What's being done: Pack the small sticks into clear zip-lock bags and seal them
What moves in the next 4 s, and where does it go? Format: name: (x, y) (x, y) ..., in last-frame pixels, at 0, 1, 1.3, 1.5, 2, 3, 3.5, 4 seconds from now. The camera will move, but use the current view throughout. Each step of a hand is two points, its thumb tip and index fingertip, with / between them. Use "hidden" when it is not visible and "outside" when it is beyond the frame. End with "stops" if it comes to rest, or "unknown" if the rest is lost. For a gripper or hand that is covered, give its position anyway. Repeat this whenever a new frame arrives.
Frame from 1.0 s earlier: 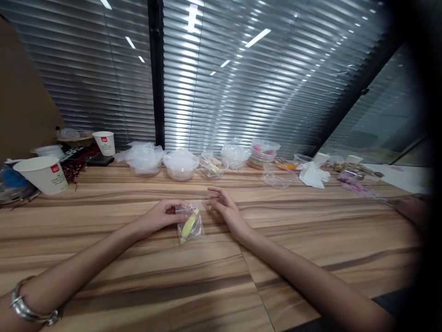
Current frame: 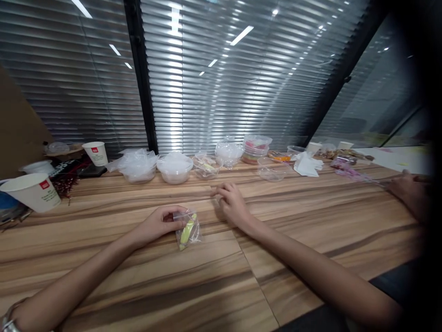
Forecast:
small clear zip-lock bag with yellow stick: (188, 230) (190, 223) (191, 226) (192, 231) (192, 224) (189, 219) (190, 223) (192, 223)
left hand: (188, 224)/(193, 215) (182, 214)/(188, 209) (183, 219)/(189, 211) (184, 223)/(190, 217) (181, 211)/(182, 214) (178, 207)/(184, 206) (180, 212)/(182, 211) (186, 229)/(196, 212)
right hand: (224, 200)/(212, 199) (194, 227)/(193, 228) (195, 226)/(189, 223) (195, 227)/(190, 232) (196, 220)/(190, 216) (195, 226)/(190, 215) stops

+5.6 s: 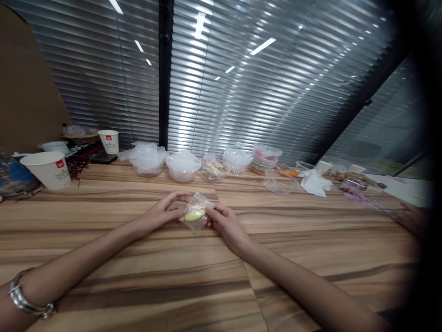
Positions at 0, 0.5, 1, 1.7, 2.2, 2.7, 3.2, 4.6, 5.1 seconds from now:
left hand: (187, 211)/(192, 195) (187, 209)/(186, 209) (189, 213)/(193, 211) (179, 215)/(182, 221) (187, 207)/(189, 211) (188, 210)/(184, 217) (186, 208)/(189, 209) (186, 206)/(190, 205) (183, 208)/(187, 209)
right hand: (208, 208)/(204, 213) (206, 210)/(205, 212) (211, 205)/(208, 210) (203, 220)/(207, 224) (211, 207)/(210, 210) (211, 207)/(210, 213) (209, 209)/(211, 217) (206, 213)/(208, 214) (200, 222)/(197, 211)

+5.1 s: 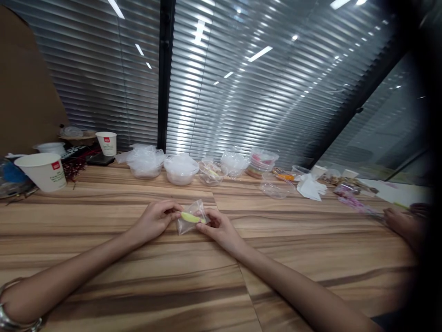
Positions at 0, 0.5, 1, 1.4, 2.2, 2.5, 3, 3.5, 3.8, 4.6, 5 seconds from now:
left hand: (180, 212)/(184, 213) (180, 208)/(184, 203) (183, 213)/(185, 205) (182, 214)/(185, 203) (184, 222)/(191, 213) (184, 221)/(189, 213) (183, 221)/(188, 213) (184, 221)/(189, 214) (182, 220)/(187, 212) (180, 218)/(185, 214) (180, 220)/(184, 218)
right hand: (197, 226)/(194, 215) (200, 221)/(195, 213) (201, 219)/(197, 216) (202, 219)/(200, 215) (201, 221)/(199, 216) (199, 223)/(200, 219) (198, 223)/(201, 219) (200, 221)/(204, 222) (205, 215)/(204, 220) (199, 223)/(194, 224) (195, 230)/(198, 237)

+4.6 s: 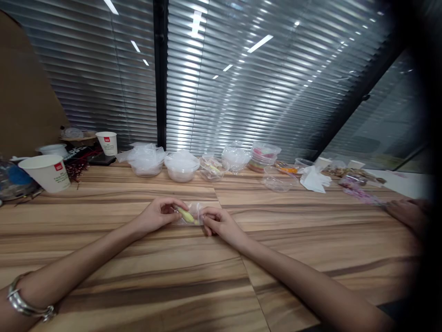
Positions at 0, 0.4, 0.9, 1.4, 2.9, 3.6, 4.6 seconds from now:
left hand: (183, 214)/(188, 210) (183, 215)/(187, 213) (184, 217)/(190, 206) (185, 215)/(190, 208) (183, 208)/(187, 199) (186, 214)/(192, 211) (186, 211)/(191, 199)
right hand: (202, 218)/(196, 219) (198, 225)/(201, 232) (205, 210)/(205, 222) (204, 211)/(206, 231) (202, 219)/(198, 209) (203, 218)/(198, 223) (207, 209)/(206, 208)

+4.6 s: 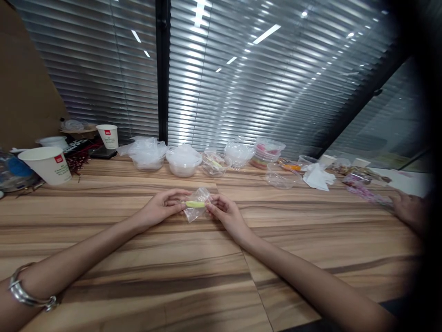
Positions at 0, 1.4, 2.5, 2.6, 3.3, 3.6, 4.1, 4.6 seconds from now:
right hand: (209, 204)/(208, 203) (201, 219)/(205, 216) (201, 216)/(203, 211) (202, 216)/(203, 211) (206, 209)/(205, 207) (204, 211)/(205, 209) (206, 209)/(206, 214) (205, 208)/(207, 210)

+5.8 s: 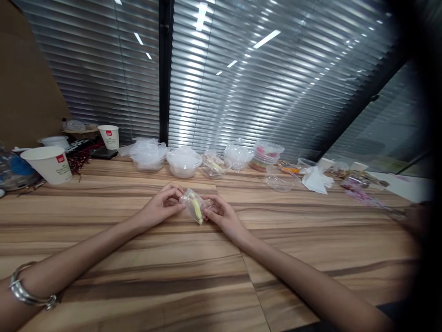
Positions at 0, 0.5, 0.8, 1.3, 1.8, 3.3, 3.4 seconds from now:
small clear zip-lock bag with yellow stick: (195, 207) (196, 206) (197, 200) (198, 202) (196, 205) (189, 222) (186, 223)
small cream-white stick: hidden hidden hidden hidden hidden (218, 228) (214, 208)
left hand: (185, 205)/(187, 202) (184, 208)/(193, 196) (185, 208)/(193, 194) (185, 209)/(195, 197) (185, 209)/(195, 196) (186, 211)/(189, 206) (186, 211)/(192, 206)
right hand: (205, 211)/(203, 198) (207, 210)/(202, 199) (206, 210)/(208, 191) (204, 214)/(205, 194) (204, 212)/(201, 203) (210, 211)/(208, 215) (219, 200)/(219, 200)

